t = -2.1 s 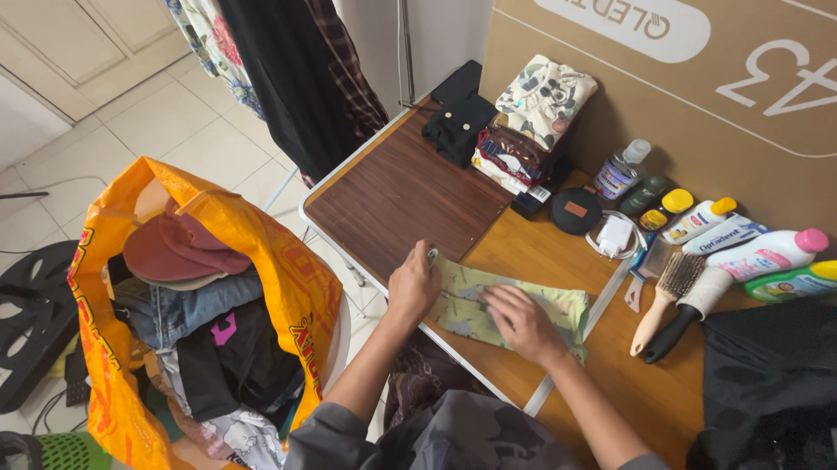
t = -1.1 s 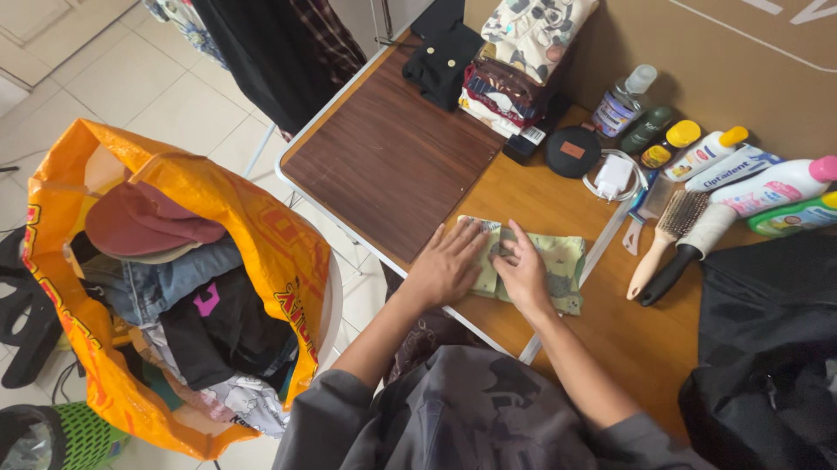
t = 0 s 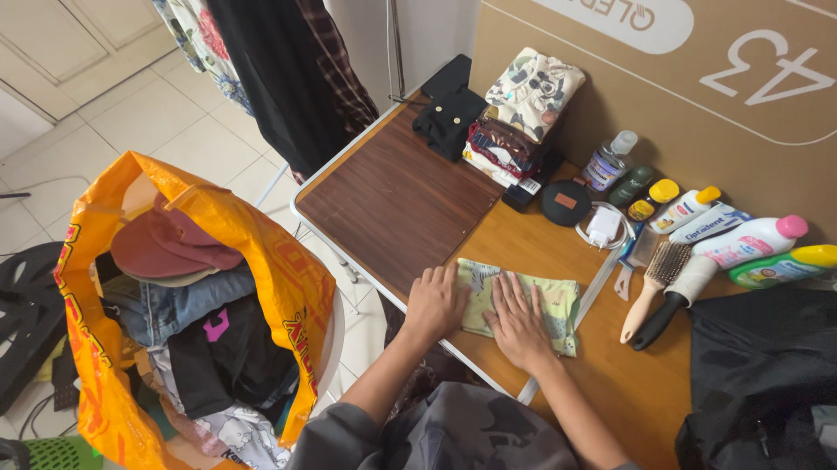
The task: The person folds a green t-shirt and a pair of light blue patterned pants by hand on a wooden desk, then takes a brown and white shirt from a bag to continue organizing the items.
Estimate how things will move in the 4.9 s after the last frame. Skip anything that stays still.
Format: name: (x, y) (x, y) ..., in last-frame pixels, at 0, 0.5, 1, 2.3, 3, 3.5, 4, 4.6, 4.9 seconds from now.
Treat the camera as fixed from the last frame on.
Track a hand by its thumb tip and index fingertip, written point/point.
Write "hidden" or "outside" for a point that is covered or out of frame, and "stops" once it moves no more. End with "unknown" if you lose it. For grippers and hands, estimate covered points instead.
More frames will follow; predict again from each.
green patterned t-shirt: (515, 305) (514, 305) (492, 284) (520, 302) (527, 292) (523, 286) (522, 291) (501, 253) (498, 273)
left hand: (469, 290)/(453, 261) (467, 285)/(458, 264) (432, 289)/(444, 274) (492, 303)/(481, 301) (499, 281)/(498, 259) (523, 290)/(523, 260) (499, 276)/(498, 241) (459, 269)/(483, 252) (473, 282)/(486, 264)
right hand: (486, 312)/(497, 276) (483, 312)/(492, 278) (457, 347)/(466, 301) (549, 316)/(559, 315) (542, 292)/(561, 269) (527, 286)/(540, 257) (543, 280)/(546, 269) (524, 281)/(526, 270) (518, 300)/(513, 278)

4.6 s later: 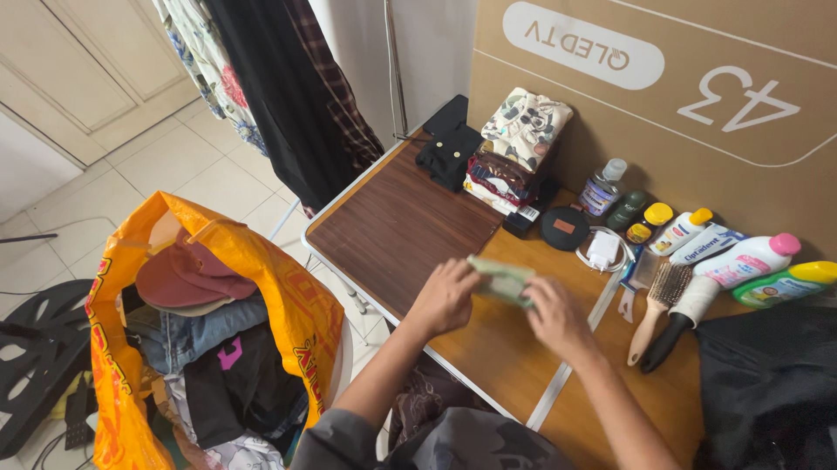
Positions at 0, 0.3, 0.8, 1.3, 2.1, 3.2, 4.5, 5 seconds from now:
green patterned t-shirt: (501, 281) (499, 301) (498, 302) (499, 305) (499, 306) (497, 308) (489, 304) (490, 304)
left hand: (461, 296)/(484, 279) (475, 309)/(487, 291) (498, 305)/(495, 271) (498, 306)/(495, 272) (499, 308)/(495, 275) (501, 305)/(495, 276) (476, 299)/(460, 282) (484, 301)/(474, 289)
right hand: (525, 308)/(526, 298) (519, 328)/(514, 306) (501, 306)/(505, 277) (502, 307)/(505, 279) (502, 309)/(505, 282) (500, 311)/(505, 283) (498, 313)/(504, 282) (495, 312)/(510, 277)

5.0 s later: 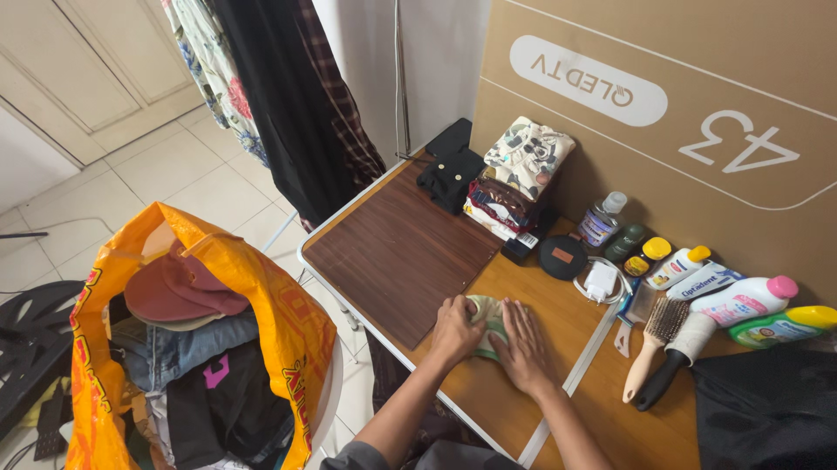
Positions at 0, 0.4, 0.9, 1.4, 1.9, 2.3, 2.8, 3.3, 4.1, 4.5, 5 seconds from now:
green patterned t-shirt: (487, 325) (490, 322) (492, 324) (501, 321) (501, 309) (481, 293) (458, 289) (431, 254) (428, 168) (467, 156) (462, 147)
left hand: (481, 322)/(471, 310) (485, 320)/(471, 285) (490, 321)/(471, 281) (490, 307)/(483, 273) (479, 301)/(478, 294) (454, 289)/(455, 273) (445, 292)/(433, 271) (424, 265)/(413, 247) (420, 179)/(410, 163) (464, 163)/(457, 152) (447, 146)/(455, 131)
right hand: (492, 333)/(508, 299) (494, 332)/(512, 298) (495, 334)/(514, 298) (532, 317)/(520, 306) (528, 312)/(521, 298) (500, 313)/(504, 292) (490, 296)/(492, 285) (473, 262)/(474, 248) (455, 260)/(456, 238) (459, 266)/(454, 250) (458, 264)/(453, 250)

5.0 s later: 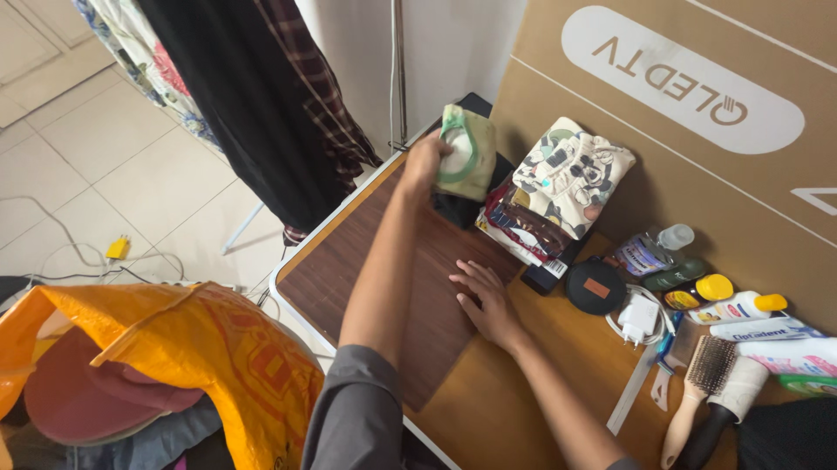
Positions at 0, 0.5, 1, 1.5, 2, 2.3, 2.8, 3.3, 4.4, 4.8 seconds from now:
green patterned t-shirt: (466, 153) (478, 171) (480, 166) (475, 172) (461, 174) (461, 174) (474, 165) (475, 165) (466, 184) (466, 184)
left hand: (447, 149)/(456, 127) (466, 153)/(471, 157) (478, 178)/(472, 152) (466, 214)/(464, 171) (452, 302)/(447, 265) (452, 294)/(447, 260) (464, 174)/(444, 144) (465, 179)/(450, 149) (466, 320)/(468, 287) (466, 321)/(461, 285)
right hand: (460, 296)/(454, 278) (459, 300)/(452, 280) (459, 299)/(454, 276) (462, 301)/(458, 275) (471, 326)/(470, 301) (471, 326)/(472, 298) (475, 329)/(474, 300) (472, 327)/(474, 298) (472, 328)/(476, 297) (493, 373)/(497, 346)

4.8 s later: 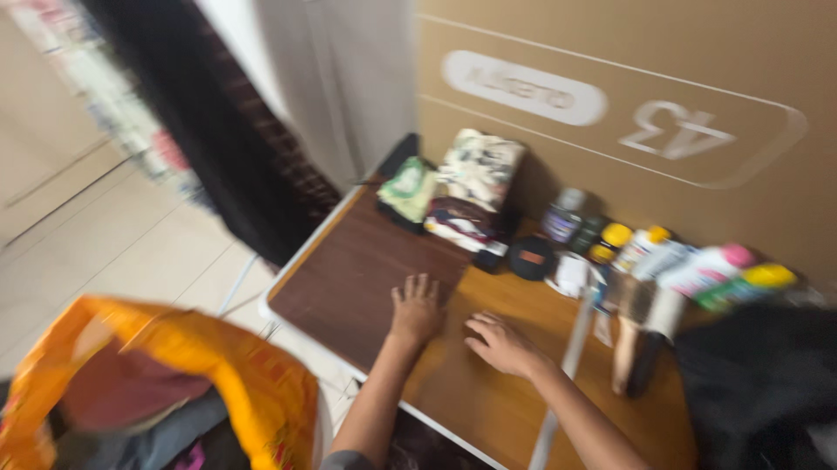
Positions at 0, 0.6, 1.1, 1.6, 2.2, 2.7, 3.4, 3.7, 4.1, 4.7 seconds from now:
light blue patterned pants: hidden hidden hidden outside outside outside (525, 334) (498, 318) (536, 358) (544, 384)
left hand: (442, 306)/(434, 279) (709, 414)/(745, 416) outside outside outside outside (505, 308)/(482, 292) (477, 314)/(463, 286) (518, 364)/(510, 319) (542, 379)/(528, 363)
right hand: (468, 341)/(470, 321) outside outside outside outside outside (554, 380)/(565, 355) (527, 366)/(529, 346) (577, 343)/(580, 329) (592, 359)/(601, 335)

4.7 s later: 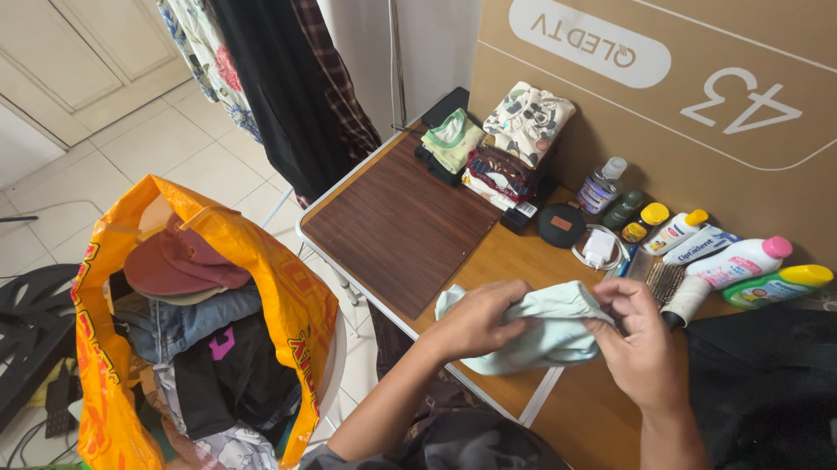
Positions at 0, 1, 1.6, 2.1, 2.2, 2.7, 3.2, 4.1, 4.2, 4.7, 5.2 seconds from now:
light blue patterned pants: (536, 329) (566, 334) (576, 314) (577, 316) (583, 325) (589, 329) (600, 321) (588, 313) (581, 306) (587, 295) (584, 291)
left hand: (535, 324)/(523, 307) (509, 320)/(516, 305) (488, 270)/(505, 255) (499, 270)/(499, 263) (523, 297)/(513, 276) (529, 326)/(529, 292) (505, 298)/(499, 291) (472, 274)/(471, 269) (466, 267)/(468, 262) (481, 279)/(463, 248) (468, 255)/(467, 249)
right hand: (588, 313)/(601, 292) (641, 309)/(642, 294) (657, 300)/(655, 305) (663, 299)/(652, 305) (665, 296)/(653, 304) (675, 298)/(662, 297) (684, 298)/(698, 279) (702, 297)/(725, 314) (698, 292)/(725, 307) (702, 303)/(745, 261) (707, 282)/(720, 275)

